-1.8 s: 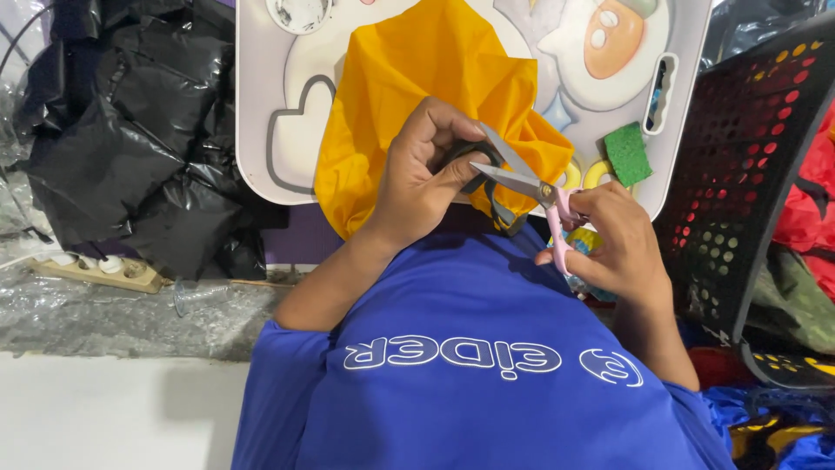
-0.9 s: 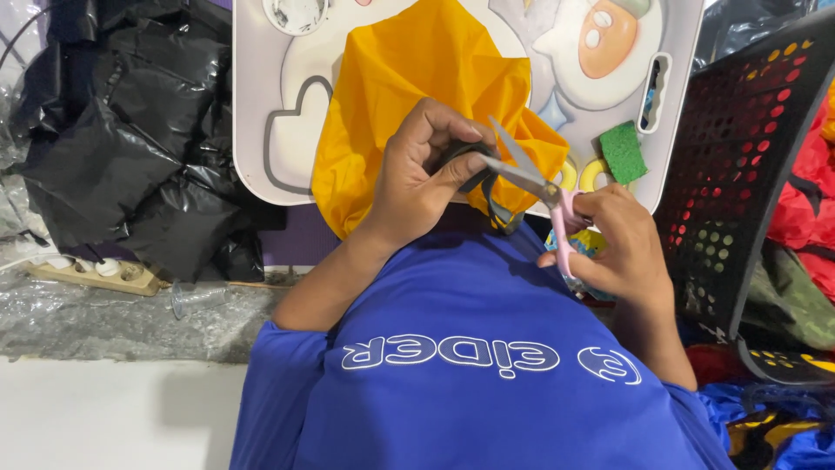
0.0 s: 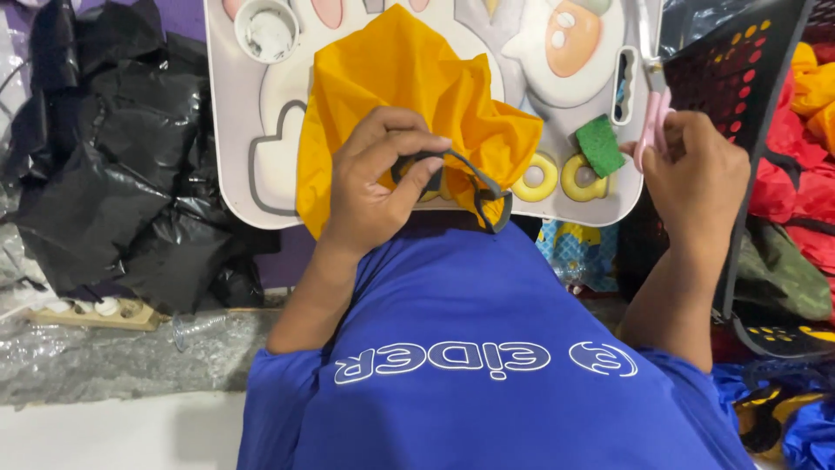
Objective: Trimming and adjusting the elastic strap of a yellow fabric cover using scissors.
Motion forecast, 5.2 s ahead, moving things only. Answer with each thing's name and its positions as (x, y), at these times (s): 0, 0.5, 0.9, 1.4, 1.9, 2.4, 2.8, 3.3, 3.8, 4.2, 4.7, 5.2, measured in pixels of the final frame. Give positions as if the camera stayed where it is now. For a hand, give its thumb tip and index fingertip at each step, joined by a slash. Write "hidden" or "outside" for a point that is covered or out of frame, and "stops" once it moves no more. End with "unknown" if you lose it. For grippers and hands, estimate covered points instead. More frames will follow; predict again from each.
pink-handled scissors: (654, 74) (609, 32) (605, 31) (616, 26) stops
yellow fabric cover with gray elastic trim: (411, 111) (408, 114) (404, 119) (399, 109) (412, 97) (430, 76) (415, 91) (406, 87) (394, 89) (397, 80) (396, 79) (388, 80)
left hand: (438, 153)/(444, 142) (420, 157)/(410, 158) (408, 156)/(417, 141) (386, 135)/(403, 143) (341, 87)/(365, 99) (273, 56)/(281, 69) (262, 75)/(280, 89) (415, 187)/(415, 182) (373, 88)/(400, 110) (260, 68)/(301, 94) (241, 69)/(285, 71) (293, 89)/(328, 82)
right hand: (637, 139)/(668, 131) (625, 69)/(641, 72) (604, 77)/(622, 67) (504, 126)/(498, 114) (537, 99)/(536, 60) (607, 100)/(622, 62) (605, 103)/(610, 68) (562, 117)/(557, 83) (525, 123)/(529, 89) (569, 121)/(575, 81) (564, 119)/(570, 79) (540, 140)/(549, 87)

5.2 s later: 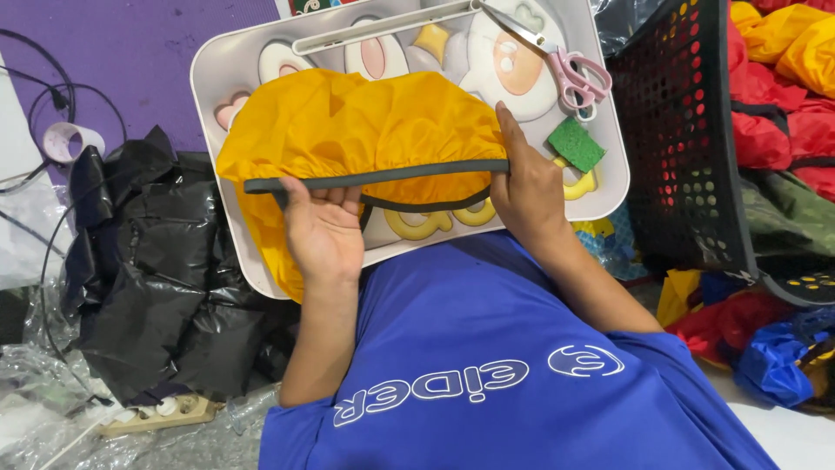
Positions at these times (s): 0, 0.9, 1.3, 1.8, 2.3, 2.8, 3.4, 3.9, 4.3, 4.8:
yellow fabric cover with gray elastic trim: (359, 146) (367, 143) (373, 130) (354, 144) (351, 144) (371, 136) (373, 137) (366, 144) (350, 150) (381, 134)
left hand: (281, 176)/(309, 162) (318, 182)/(331, 185) (277, 170)/(274, 143) (369, 185)/(378, 180) (391, 166)/(400, 153) (302, 170)/(313, 183) (299, 166)/(308, 160) (395, 180)/(433, 171) (410, 168)/(423, 149) (319, 166)/(292, 150)
right hand: (508, 157)/(500, 112) (526, 154)/(525, 105) (539, 152)/(522, 102) (509, 157)/(486, 101) (496, 164)/(478, 111) (545, 142)/(533, 89) (521, 135)/(506, 92) (515, 143)/(502, 86) (469, 160)/(452, 120) (525, 152)/(511, 108)

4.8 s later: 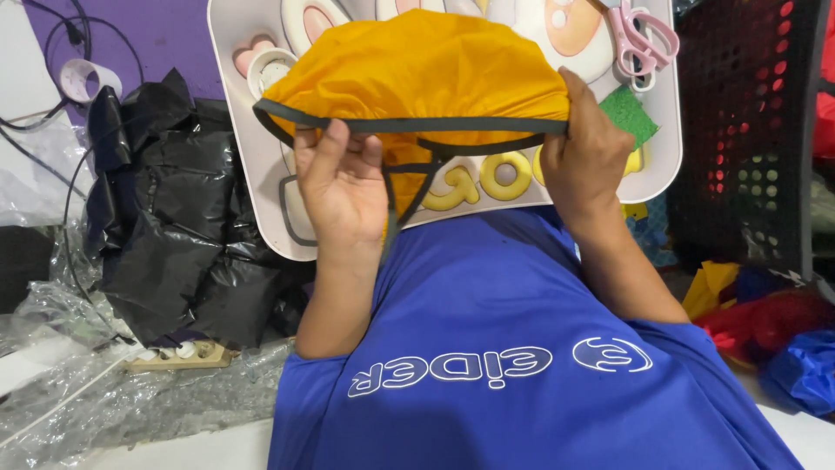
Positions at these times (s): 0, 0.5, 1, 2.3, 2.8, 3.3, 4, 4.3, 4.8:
yellow fabric cover with gray elastic trim: (412, 94) (413, 98) (397, 93) (416, 76) (403, 72) (437, 90) (415, 91) (411, 91) (419, 93)
left hand: (343, 127)/(315, 106) (330, 115)/(292, 94) (483, 149)/(467, 144) (391, 113)/(390, 89) (413, 124)/(411, 92) (339, 146)/(365, 122) (284, 170)/(265, 153) (259, 169)/(254, 150) (394, 171)/(396, 177)
right hand: (571, 125)/(563, 72) (570, 132)/(553, 78) (470, 136)/(506, 56) (531, 100)/(521, 114) (511, 131)/(488, 136) (585, 72)/(542, 63) (598, 63)/(581, 123) (620, 27)/(612, 89) (512, 85)/(489, 104)

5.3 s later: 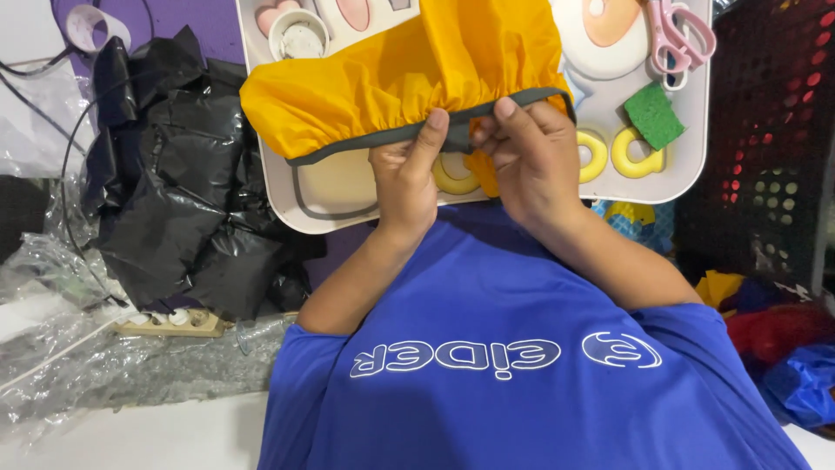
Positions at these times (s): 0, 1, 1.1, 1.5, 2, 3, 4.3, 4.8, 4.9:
yellow fabric cover with gray elastic trim: (437, 78) (422, 88) (419, 88) (428, 88) (433, 82) (431, 103) stops
left hand: (439, 106)/(446, 92) (428, 123)/(436, 124) (426, 121)/(434, 120) (455, 156)/(466, 153) (448, 132)/(461, 121) (463, 169)/(464, 163) (469, 160)/(468, 155) (473, 157)/(466, 158) (477, 156)/(467, 159)
right hand: (503, 102)/(501, 130) (501, 112)/(498, 143) (498, 134)/(495, 160) (496, 121)/(490, 122) (497, 133)/(489, 123) (485, 124)/(487, 116) (485, 140)/(487, 152) (487, 137)/(489, 149) (470, 148)/(493, 152)

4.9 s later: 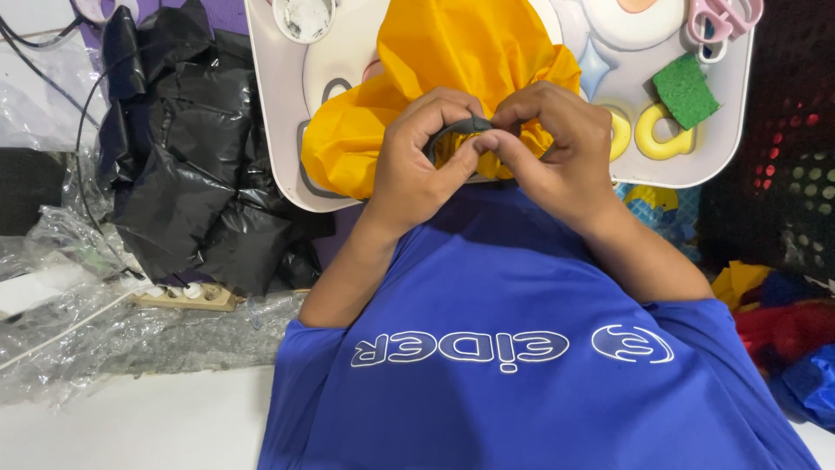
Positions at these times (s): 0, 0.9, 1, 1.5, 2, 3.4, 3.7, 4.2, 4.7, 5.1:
pink-handled scissors: (707, 7) (707, 7) (707, 7) (707, 7) outside (536, 135) (530, 134) (537, 129) (547, 141) (526, 150)
yellow fabric cover with gray elastic trim: (444, 78) (445, 82) (445, 81) (451, 80) (443, 81) (400, 78) (402, 78) (393, 84) (389, 89) (382, 97)
left hand: (486, 135)/(475, 139) (480, 136)/(479, 132) (479, 136)/(476, 132) (481, 135)/(478, 136) (454, 106)/(453, 107) (432, 113)/(436, 91) (431, 117)/(432, 101) (429, 114)/(432, 101) (436, 128)/(447, 113) (444, 148)/(444, 136)
right hand: (479, 126)/(503, 131) (489, 113)/(498, 128) (495, 114)/(497, 132) (489, 109)/(503, 131) (719, 1)/(747, 6) (538, 197)/(568, 157) (545, 182)/(568, 156) (561, 176)/(566, 158) (542, 215)/(586, 158) (547, 198)/(563, 167)

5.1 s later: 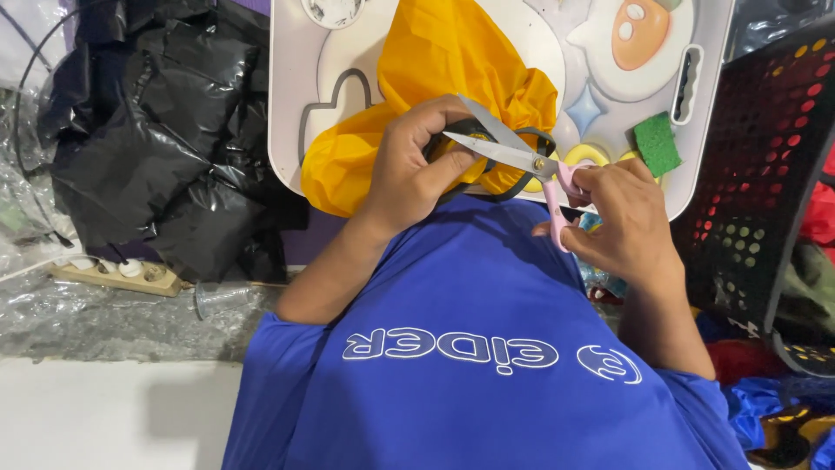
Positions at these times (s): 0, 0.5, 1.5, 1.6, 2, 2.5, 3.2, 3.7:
pink-handled scissors: (543, 167) (539, 169) (549, 164) (550, 164) (546, 163) (565, 155) (535, 168) (569, 163)
yellow fabric cover with gray elastic trim: (437, 89) (430, 90) (418, 90) (418, 89) (414, 87) (412, 87) (416, 93) (419, 93)
left hand: (486, 147)/(487, 137) (482, 143)/(487, 139) (471, 149)/(478, 135) (469, 151)/(474, 135) (467, 148)/(472, 134) (468, 146)/(473, 140) (466, 136)/(474, 137) (472, 143)/(482, 133)
right hand: (547, 216)/(569, 189) (537, 221)/(564, 193) (541, 209)/(592, 193) (541, 209)/(593, 195) (538, 205)/(590, 197) (560, 179)/(595, 189) (536, 211)/(561, 191) (544, 221)/(594, 189)

